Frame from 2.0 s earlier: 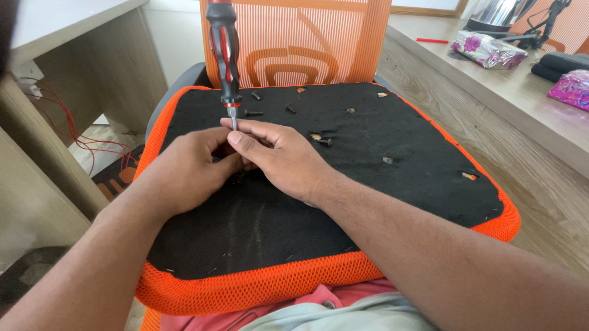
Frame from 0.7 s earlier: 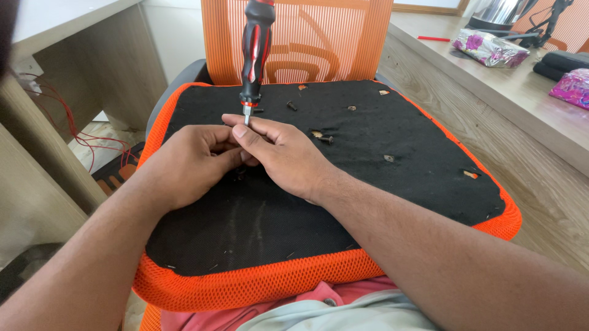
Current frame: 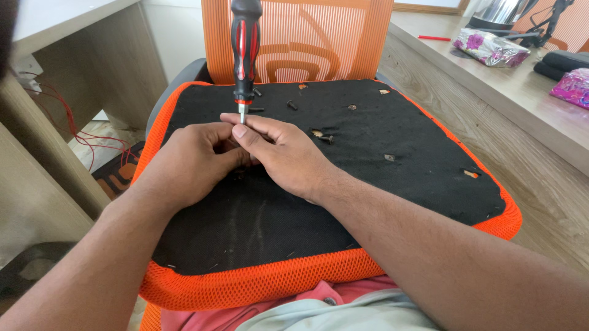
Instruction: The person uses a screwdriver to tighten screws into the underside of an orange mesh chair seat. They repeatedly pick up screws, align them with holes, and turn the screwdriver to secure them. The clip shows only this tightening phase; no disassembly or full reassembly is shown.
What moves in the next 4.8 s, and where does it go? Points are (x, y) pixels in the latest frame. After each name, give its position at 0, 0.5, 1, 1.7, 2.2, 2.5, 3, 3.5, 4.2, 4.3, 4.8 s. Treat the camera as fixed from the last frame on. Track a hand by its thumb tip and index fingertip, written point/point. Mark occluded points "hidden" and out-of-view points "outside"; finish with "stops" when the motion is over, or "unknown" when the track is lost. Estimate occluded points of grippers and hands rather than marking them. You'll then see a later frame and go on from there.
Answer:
black and red screwdriver: (244, 78) (254, 75) (247, 72) (245, 74) (283, 87) (290, 96) (283, 103) (298, 126) (312, 142) (316, 136) (326, 111)
orange mesh chair seat with black underside: (318, 177) (318, 177) (318, 177) (318, 177) (318, 177) (318, 177) (318, 177) (318, 177) (305, 175) stops
left hand: (249, 152)/(242, 153) (250, 145)/(253, 146) (243, 150)/(245, 151) (243, 143)/(246, 146) (253, 176)/(255, 161) (248, 171)/(239, 171) (252, 178)/(246, 143) (231, 168)/(243, 147) (284, 180)/(307, 167) (287, 179)/(310, 169) (283, 174)/(308, 167)
right hand: (238, 128)/(222, 118) (240, 125)/(224, 116) (240, 127)/(225, 119) (243, 123)/(226, 118) (270, 109)/(259, 122) (276, 107)/(267, 124) (277, 118)/(268, 135) (318, 132)/(311, 152) (343, 164)/(344, 165) (346, 158)/(347, 163) (353, 138)/(346, 153)

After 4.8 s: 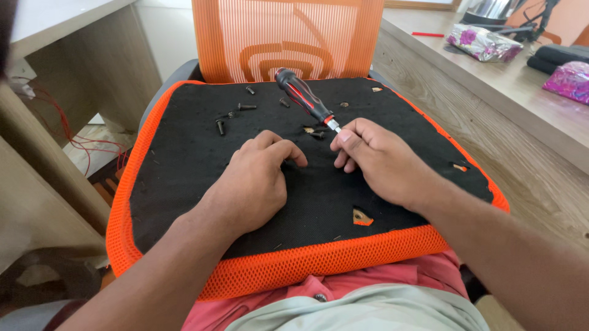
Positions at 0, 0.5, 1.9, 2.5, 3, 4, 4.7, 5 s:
black and red screwdriver: (318, 109) (378, 98) (325, 127) (328, 129) (328, 133) (331, 123) (345, 108) (344, 107)
left hand: (276, 173)/(300, 165) (318, 162)/(339, 160) (348, 182)/(355, 175) (353, 204)/(346, 179) (347, 219)/(344, 179) (352, 188)/(350, 174) (364, 205)/(360, 195) (357, 207)/(360, 193)
right hand: (345, 135)/(338, 150) (405, 112)/(409, 117) (355, 139)/(354, 143) (355, 141)/(353, 144) (348, 149)/(355, 153) (357, 136)/(358, 141) (373, 123)/(365, 136) (372, 123)/(365, 136)

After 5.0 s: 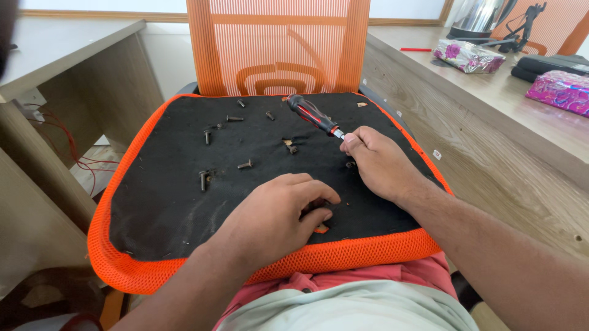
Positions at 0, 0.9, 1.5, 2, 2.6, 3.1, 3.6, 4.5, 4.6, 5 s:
black and red screwdriver: (323, 121) (332, 101) (320, 114) (323, 112) (324, 110) (326, 110) (325, 111) (322, 113) (323, 113) (308, 113)
left hand: (329, 216)/(333, 202) (323, 221)/(321, 210) (325, 213)/(321, 211) (323, 213)/(318, 210) (319, 210)/(320, 212) (318, 214)/(319, 215) (320, 214)/(320, 215) (324, 198)/(324, 189) (322, 199)/(324, 190) (327, 199)/(334, 192)
right hand: (349, 135)/(346, 148) (356, 124)/(346, 137) (325, 158)/(313, 167) (326, 158)/(314, 165) (321, 158)/(315, 163) (321, 161)/(317, 164) (323, 161)/(314, 168) (325, 161)/(303, 174) (326, 160)/(306, 176) (323, 157)/(310, 179)

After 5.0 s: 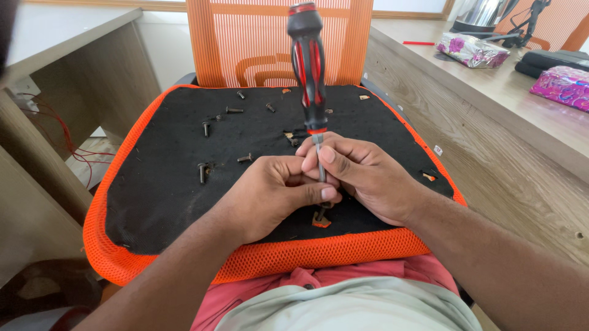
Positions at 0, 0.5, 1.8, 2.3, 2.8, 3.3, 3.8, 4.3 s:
black and red screwdriver: (313, 103) (322, 106) (332, 104) stops
left hand: (331, 192)/(338, 185) (339, 202)/(330, 197) (343, 224)/(321, 214) (335, 217)/(324, 212) (335, 218)/(323, 213) (337, 216)/(323, 211) (333, 216)/(330, 210) (333, 213)/(331, 210)
right hand: (328, 150)/(314, 172) (328, 151)/(316, 173) (337, 138)/(328, 163) (338, 136)/(325, 160) (339, 137)/(328, 158) (338, 136)/(327, 159) (338, 136)/(326, 157) (338, 136)/(324, 153)

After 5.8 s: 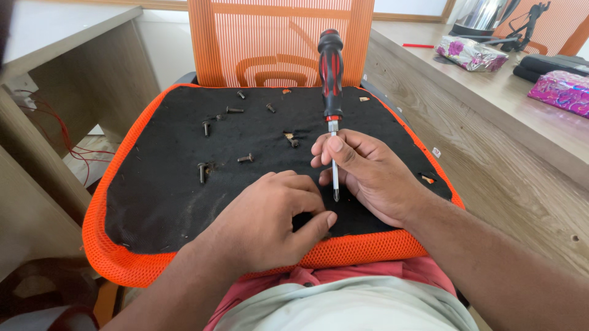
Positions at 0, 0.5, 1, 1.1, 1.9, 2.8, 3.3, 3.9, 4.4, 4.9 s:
black and red screwdriver: (332, 109) (333, 110) (353, 99) (354, 96) (345, 103) (326, 104) (324, 106) (329, 106) (316, 107) (319, 107)
left hand: (329, 224)/(317, 225) (330, 212)/(327, 208) (339, 217)/(314, 215) (342, 216)/(317, 211) (329, 214)/(329, 208) (328, 214)/(323, 211) (337, 217)/(336, 210) (332, 216)/(322, 215) stops
right hand: (337, 140)/(327, 159) (336, 140)/(326, 158) (337, 141)/(324, 154) (342, 142)/(328, 151) (331, 153)/(325, 169) (324, 164)/(317, 177) (323, 166)/(318, 184) (324, 169)/(317, 185) (322, 171)/(314, 187) (322, 173)/(318, 188)

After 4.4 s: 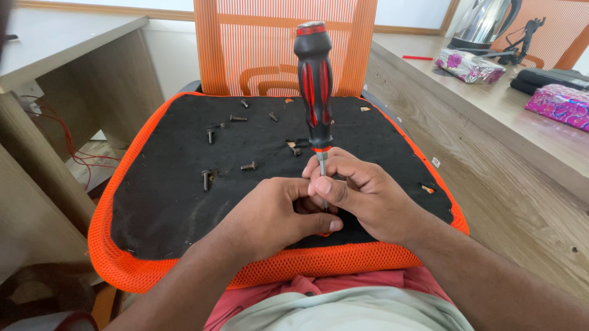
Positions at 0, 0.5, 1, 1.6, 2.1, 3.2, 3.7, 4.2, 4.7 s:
black and red screwdriver: (318, 120) (321, 120) (333, 117) (343, 114) (349, 120) (375, 132) (375, 130) (412, 143) (394, 127)
left hand: (333, 227)/(327, 223) (331, 225)/(325, 221) (336, 227)/(322, 222) (328, 217)/(335, 215) (334, 225)/(324, 228) (322, 228)/(293, 204) (316, 211)/(310, 206) (310, 198)/(301, 196) (323, 225)/(325, 221)
right hand: (324, 182)/(315, 197) (323, 184)/(320, 198) (328, 179)/(321, 193) (334, 176)/(319, 190) (325, 188)/(310, 188) (343, 170)/(332, 176) (337, 167)/(326, 177) (345, 178)/(338, 185) (353, 156)/(346, 170)

